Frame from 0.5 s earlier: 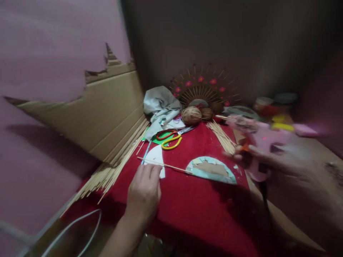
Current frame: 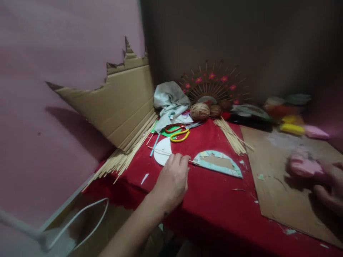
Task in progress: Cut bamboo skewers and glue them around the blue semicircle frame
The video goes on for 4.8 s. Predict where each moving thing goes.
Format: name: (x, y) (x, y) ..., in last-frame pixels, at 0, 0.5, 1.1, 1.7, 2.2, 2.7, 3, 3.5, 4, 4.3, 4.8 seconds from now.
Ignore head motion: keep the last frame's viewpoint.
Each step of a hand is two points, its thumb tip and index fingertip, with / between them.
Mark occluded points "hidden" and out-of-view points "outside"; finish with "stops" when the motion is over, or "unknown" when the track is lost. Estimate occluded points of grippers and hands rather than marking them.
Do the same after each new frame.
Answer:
pink hot glue gun: (291, 156) (308, 175) (308, 175) (308, 175) (308, 175) (308, 175) (308, 175) (301, 172) (294, 169) stops
blue-edged cardboard semicircle: (218, 163) (218, 163) (209, 158) (209, 158) (210, 158) (210, 159) (210, 160) (214, 161) stops
left hand: (186, 169)/(190, 160) (194, 170)/(197, 160) (183, 159)/(185, 159) (186, 159)/(184, 160) (185, 158)/(184, 162) (184, 158)/(184, 163) (187, 159)/(185, 160) (191, 152)/(191, 155) (202, 137)/(198, 143) (222, 134)/(222, 136) (237, 136)/(237, 138)

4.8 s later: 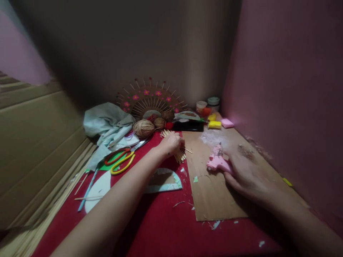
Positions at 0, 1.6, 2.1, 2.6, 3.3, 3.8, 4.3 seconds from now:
pink hot glue gun: (219, 163) (229, 189) (236, 192) (216, 193) (210, 194) (214, 195) (218, 195)
blue-edged cardboard semicircle: (165, 181) (168, 180) (173, 182) stops
bamboo skewer: (182, 147) (144, 171) (157, 175) (147, 172) stops
left hand: (180, 145)/(181, 147) (161, 182)/(161, 172) (166, 179)/(170, 182) (166, 191)/(166, 174) stops
right hand: (226, 167)/(221, 157) (223, 206)/(208, 183) (232, 213)/(213, 185) (207, 207)/(204, 209) (200, 205)/(191, 185) (202, 206)/(193, 186) (205, 203)/(197, 184)

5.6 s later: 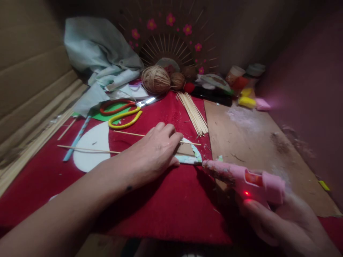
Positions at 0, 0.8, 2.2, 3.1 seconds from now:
pink hot glue gun: (252, 185) (260, 183) (259, 185) (264, 186)
right hand: (243, 196)/(224, 166) (250, 195)/(230, 166) (250, 197)/(231, 167) (254, 196)/(234, 167)

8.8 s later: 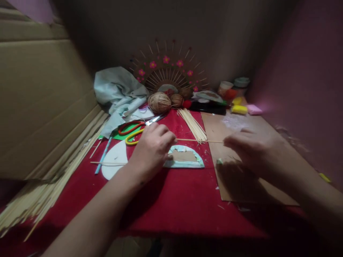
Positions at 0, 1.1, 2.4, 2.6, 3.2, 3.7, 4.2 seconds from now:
blue-edged cardboard semicircle: (183, 157) (176, 154) (181, 155) (181, 155) (175, 154) (177, 155) (181, 158)
bamboo skewer: (123, 164) (102, 175) (109, 173) (109, 173) (105, 173) (105, 173) (109, 174)
bamboo skewer: (192, 140) (215, 150) (212, 153) (212, 154) (211, 155) (211, 154) (216, 157)
left hand: (178, 143)/(176, 145) (170, 163)/(171, 148) (183, 157)/(178, 160) (183, 156)/(178, 160) (176, 166)/(174, 145) (176, 165)/(177, 146) (180, 167)/(182, 147)
right hand: (235, 143)/(227, 151) (206, 151)/(206, 157) (206, 153)/(203, 158) (200, 156)/(196, 160) (199, 154)/(196, 161) (199, 155)/(196, 159) (199, 159)/(199, 167)

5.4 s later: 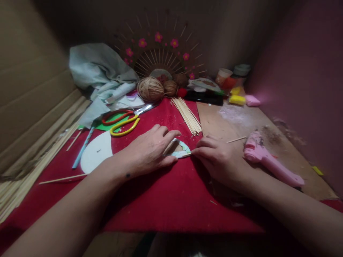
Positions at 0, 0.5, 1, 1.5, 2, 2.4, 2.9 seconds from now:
bamboo skewer: (85, 175) (85, 175) (87, 174) (87, 175) (85, 175) (83, 176) (87, 166)
left hand: (175, 156)/(179, 136) (176, 157)/(180, 139) (184, 154)/(176, 139) (184, 154)/(174, 142) (184, 152)/(173, 143) (180, 158)/(176, 133) (165, 156)/(177, 134)
right hand: (197, 153)/(190, 157) (196, 153)/(191, 158) (197, 149)/(193, 154) (196, 148)/(194, 156) (197, 149)/(194, 157) (202, 146)/(194, 148) (235, 126)/(225, 125)

